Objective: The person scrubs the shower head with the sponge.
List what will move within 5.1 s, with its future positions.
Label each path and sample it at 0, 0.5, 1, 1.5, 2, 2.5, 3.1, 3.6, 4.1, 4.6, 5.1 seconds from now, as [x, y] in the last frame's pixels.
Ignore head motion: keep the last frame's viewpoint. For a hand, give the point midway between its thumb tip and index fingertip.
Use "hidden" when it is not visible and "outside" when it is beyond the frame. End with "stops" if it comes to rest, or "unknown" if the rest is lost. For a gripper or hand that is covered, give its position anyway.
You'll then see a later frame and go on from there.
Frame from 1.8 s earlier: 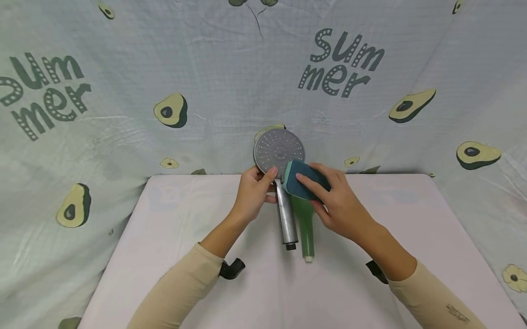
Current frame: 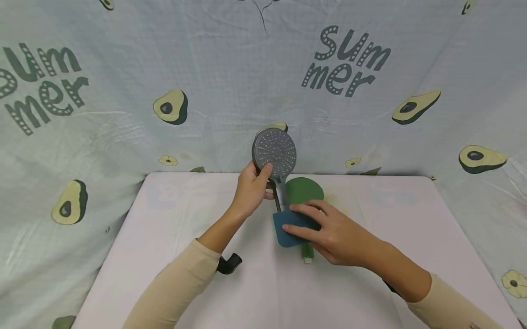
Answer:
gray metallic shower head: [276, 166] [279, 164] [276, 164] [276, 165] [270, 160] [266, 161] [263, 163] [257, 158] [256, 157] [260, 157] [255, 156]
blue and mint sponge: [295, 228] [293, 191] [291, 236] [290, 207] [297, 204] [297, 191] [296, 198] [311, 211] [287, 226] [308, 218] [293, 229]
left hand: [268, 163] [272, 162] [270, 161] [267, 161] [261, 158] [256, 160] [252, 162] [247, 155] [245, 153] [248, 153] [244, 153]
right hand: [290, 229] [290, 201] [293, 240] [288, 215] [291, 212] [299, 196] [296, 202] [307, 218] [287, 237] [302, 228] [289, 236]

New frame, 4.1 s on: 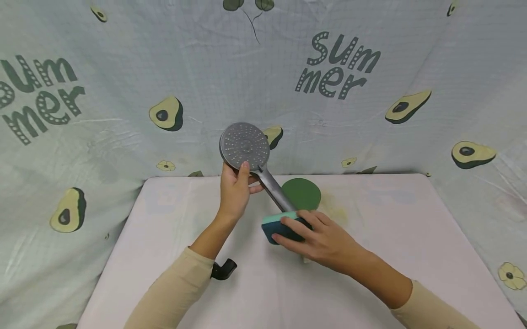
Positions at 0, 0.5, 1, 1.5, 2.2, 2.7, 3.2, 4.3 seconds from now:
gray metallic shower head: [253, 161] [257, 161] [252, 160] [253, 160] [251, 170] [252, 166] [265, 167] [264, 167]
blue and mint sponge: [285, 228] [305, 219] [291, 231] [310, 210] [306, 214] [305, 214] [299, 200] [284, 211]
left hand: [241, 157] [245, 157] [241, 157] [238, 154] [248, 163] [256, 167] [264, 171] [261, 168]
right hand: [285, 239] [299, 229] [287, 238] [307, 220] [303, 223] [302, 223] [295, 209] [282, 218]

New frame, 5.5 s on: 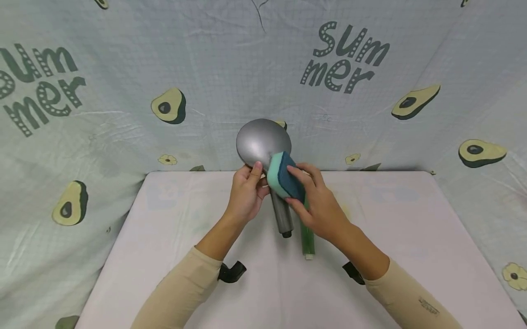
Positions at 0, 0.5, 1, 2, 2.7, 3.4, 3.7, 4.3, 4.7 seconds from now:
gray metallic shower head: [265, 155] [264, 158] [262, 160] [264, 159] [270, 158] [266, 154] [266, 152] [259, 152] [252, 152]
blue and mint sponge: [286, 176] [285, 229] [279, 186] [283, 189] [290, 176] [287, 209] [284, 186] [288, 228] [282, 227]
left hand: [261, 159] [256, 155] [261, 165] [255, 156] [259, 155] [259, 149] [263, 154] [257, 151] [251, 150]
right hand: [284, 186] [281, 230] [277, 193] [279, 198] [288, 182] [284, 214] [282, 196] [286, 237] [284, 235]

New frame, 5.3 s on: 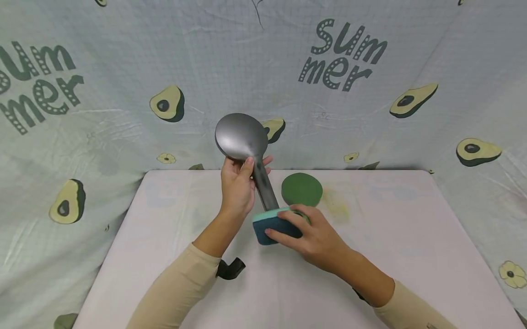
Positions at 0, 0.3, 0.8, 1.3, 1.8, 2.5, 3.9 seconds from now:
gray metallic shower head: [249, 152] [248, 151] [249, 159] [232, 188] [228, 196] [229, 200] [230, 202]
blue and mint sponge: [277, 226] [282, 224] [317, 209] [339, 205] [356, 198] [375, 193] [374, 194]
left hand: [245, 149] [246, 151] [243, 160] [224, 187] [218, 195] [218, 197] [207, 192]
right hand: [275, 231] [281, 229] [315, 216] [334, 212] [354, 206] [372, 196] [371, 197]

